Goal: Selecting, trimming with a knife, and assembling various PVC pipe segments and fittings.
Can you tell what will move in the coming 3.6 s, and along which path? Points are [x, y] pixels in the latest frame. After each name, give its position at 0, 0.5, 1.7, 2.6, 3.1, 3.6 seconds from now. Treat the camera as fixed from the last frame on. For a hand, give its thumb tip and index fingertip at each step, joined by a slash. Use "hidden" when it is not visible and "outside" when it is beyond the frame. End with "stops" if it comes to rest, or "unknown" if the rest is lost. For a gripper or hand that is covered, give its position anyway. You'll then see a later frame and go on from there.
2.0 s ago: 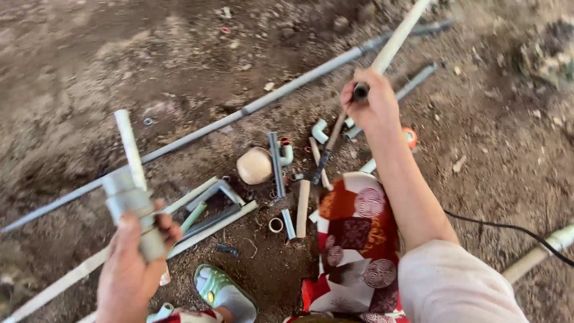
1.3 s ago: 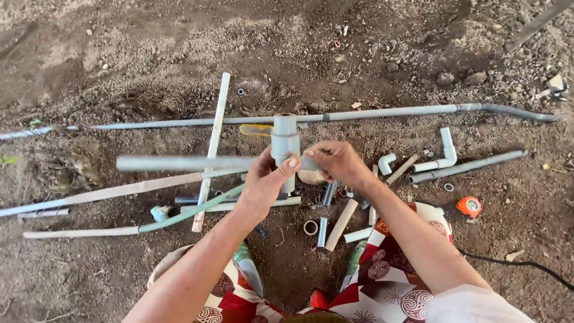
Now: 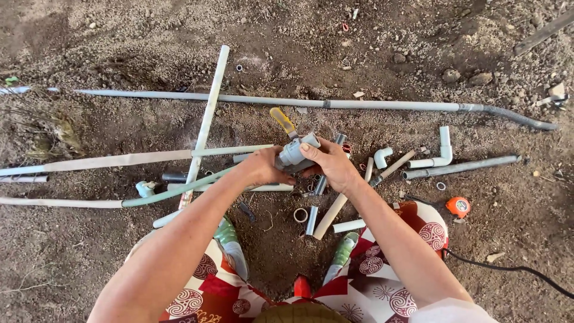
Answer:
gray PVC valve with yellow handle: [296, 152] [333, 121] [320, 179] [342, 128] [331, 135] [328, 138]
straight gray PVC pipe: [183, 213] [236, 181] [199, 186] [183, 185] [178, 193] [172, 195]
left hand: [294, 186]/[285, 156] [298, 152]/[299, 143] [294, 180]/[295, 156] [281, 168]/[279, 148] [285, 175]/[282, 154] [282, 173]/[279, 156]
right hand: [299, 143]/[298, 143] [355, 102]/[336, 109] [317, 164]/[306, 159] [364, 105]/[356, 118] [346, 112]/[345, 123] [340, 117]/[341, 124]

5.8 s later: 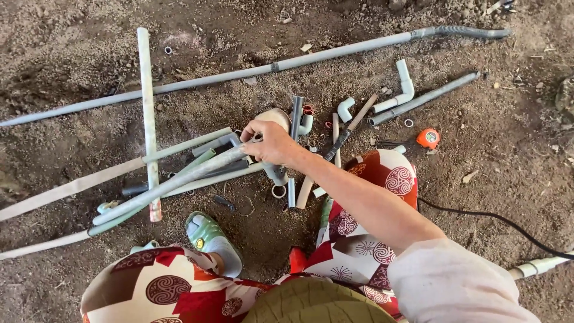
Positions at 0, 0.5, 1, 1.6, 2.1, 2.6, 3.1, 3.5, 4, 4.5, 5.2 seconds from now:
gray PVC valve with yellow handle: [274, 170] [276, 169] [280, 169] [281, 169] [279, 166] [298, 157] [347, 123] [381, 98] stops
straight gray PVC pipe: [179, 180] [169, 182] [164, 184] [172, 182] [177, 181] [137, 188] [107, 179] [135, 174] [261, 84] [395, 70] [319, 104]
right hand: [244, 150]/[243, 142] [242, 148]/[240, 141] [244, 148]/[242, 141] [245, 148]/[242, 140] [246, 147]/[246, 141] [253, 132]/[251, 126] [365, 88]/[373, 74] [237, 199]/[235, 162] [292, 141]/[298, 135] [359, 118]/[364, 123] [341, 146]/[352, 146]

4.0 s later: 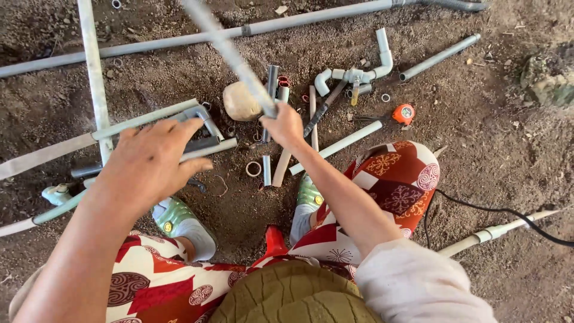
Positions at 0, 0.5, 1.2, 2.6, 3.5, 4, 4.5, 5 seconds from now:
straight gray PVC pipe: [231, 56] [387, 49] [391, 45] stops
long knife with black wrapped handle: [329, 100] [329, 100] [331, 102] [259, 100] [208, 118] [215, 94] [96, 44] [174, 36]
black rubber strip: hidden hidden hidden hidden hidden hidden [177, 117] [190, 108]
left hand: [205, 161]/[195, 124] [199, 171]/[190, 132] [194, 171]/[186, 138] [140, 173]/[122, 128] [155, 170]/[147, 132] [159, 166]/[150, 138] [159, 131]/[154, 88] [184, 122]/[192, 116]
right hand: [265, 121]/[271, 114] [333, 97]/[338, 102] [314, 125]/[325, 126] [278, 139]/[280, 135] [250, 142]/[253, 145] [242, 135]/[239, 139] [215, 86]/[209, 102] [219, 106]/[207, 97]

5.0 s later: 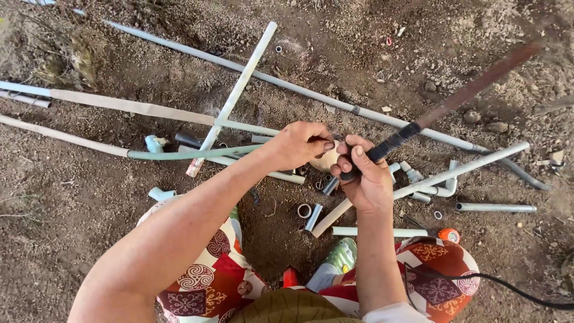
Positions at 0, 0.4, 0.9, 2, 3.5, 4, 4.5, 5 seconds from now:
long knife with black wrapped handle: [439, 109] [394, 123] [399, 118] [334, 70] [438, 99] [435, 103] [429, 103] [415, 113]
black rubber strip: [335, 138] hidden hidden hidden [343, 157] [348, 148] [351, 152] [349, 161]
left hand: [328, 145]/[331, 144] [331, 152]/[344, 123] [330, 155]/[334, 138] [309, 124]/[314, 117] [358, 141]/[358, 137] [362, 150]/[363, 140] [351, 122]/[345, 123] [352, 148]/[346, 148]
right hand: [359, 147]/[349, 138] [355, 150]/[348, 143] [342, 149]/[342, 147] [326, 122]/[326, 123] [358, 168]/[354, 165] [359, 162]/[358, 155] [358, 165]/[356, 159] [345, 162]/[349, 157]

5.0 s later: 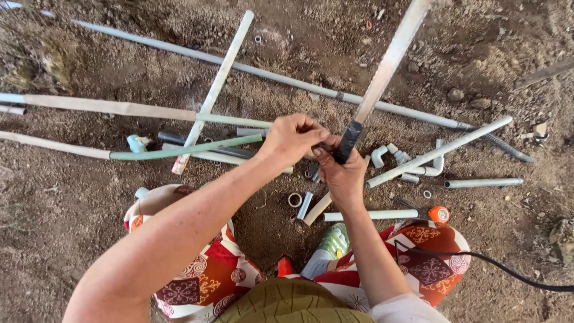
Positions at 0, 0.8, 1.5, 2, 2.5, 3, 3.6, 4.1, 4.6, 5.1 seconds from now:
long knife with black wrapped handle: [375, 90] [368, 92] [346, 97] [360, 160] hidden hidden [371, 170] stops
black rubber strip: [323, 146] [317, 130] [302, 113] [288, 101] [363, 152] [358, 132] [257, 45] [197, 10] [268, 70] [311, 108]
green pipe with beige hose sleeve: [110, 155] [110, 155] [110, 155] [110, 155] [110, 155] [107, 147] [202, 42] [243, 25] [266, 72] [352, 115]
left hand: [324, 132]/[319, 133] [311, 129]/[308, 132] [303, 96]/[302, 93] [295, 94]/[297, 84] [352, 151]/[355, 143] [350, 133]/[356, 123] [263, 59]/[264, 56] [200, 23]/[201, 19] [261, 48]/[257, 63] [320, 105]/[319, 106]
right hand: [319, 147]/[323, 142] [318, 144]/[323, 145] [309, 146]/[308, 145] [339, 173]/[355, 168] [257, 151]/[258, 134] [251, 148]/[257, 147] [414, 98]/[415, 97] [433, 119]/[434, 118] [365, 134]/[364, 126] [352, 130]/[353, 108]

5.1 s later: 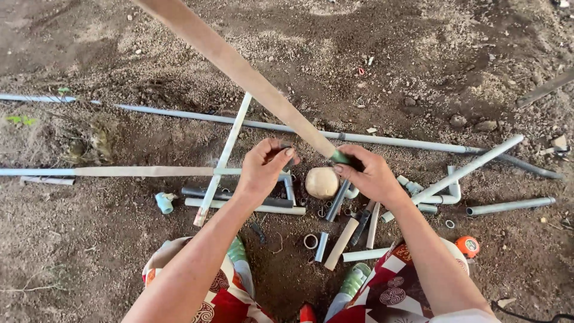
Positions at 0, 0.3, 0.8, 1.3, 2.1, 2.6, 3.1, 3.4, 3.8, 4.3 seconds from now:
black rubber strip: [288, 154] [299, 163] [308, 170] [299, 175] [313, 165] [310, 171] [294, 185] [291, 191] [287, 197] [286, 197]
green pipe with beige hose sleeve: [334, 154] [317, 186] [317, 185] [324, 169] [333, 153] [311, 166] [291, 184] [290, 195] [286, 200] [285, 199]
left hand: [295, 151]/[295, 152] [303, 165]/[301, 158] [304, 179]/[306, 173] [305, 179]/[306, 173] [305, 181]/[304, 182] [306, 175]/[306, 184] [291, 166]/[294, 175] [289, 172]/[287, 179] [286, 175]/[282, 180] [287, 175]/[282, 178]
right hand: [335, 168]/[335, 148] [317, 195]/[309, 160] [316, 198]/[312, 157] [329, 183]/[321, 157] [331, 162]/[333, 142] [314, 172]/[311, 161] [300, 191]/[296, 178] [299, 198]/[291, 186] [297, 202]/[290, 190] [293, 202]/[287, 188]

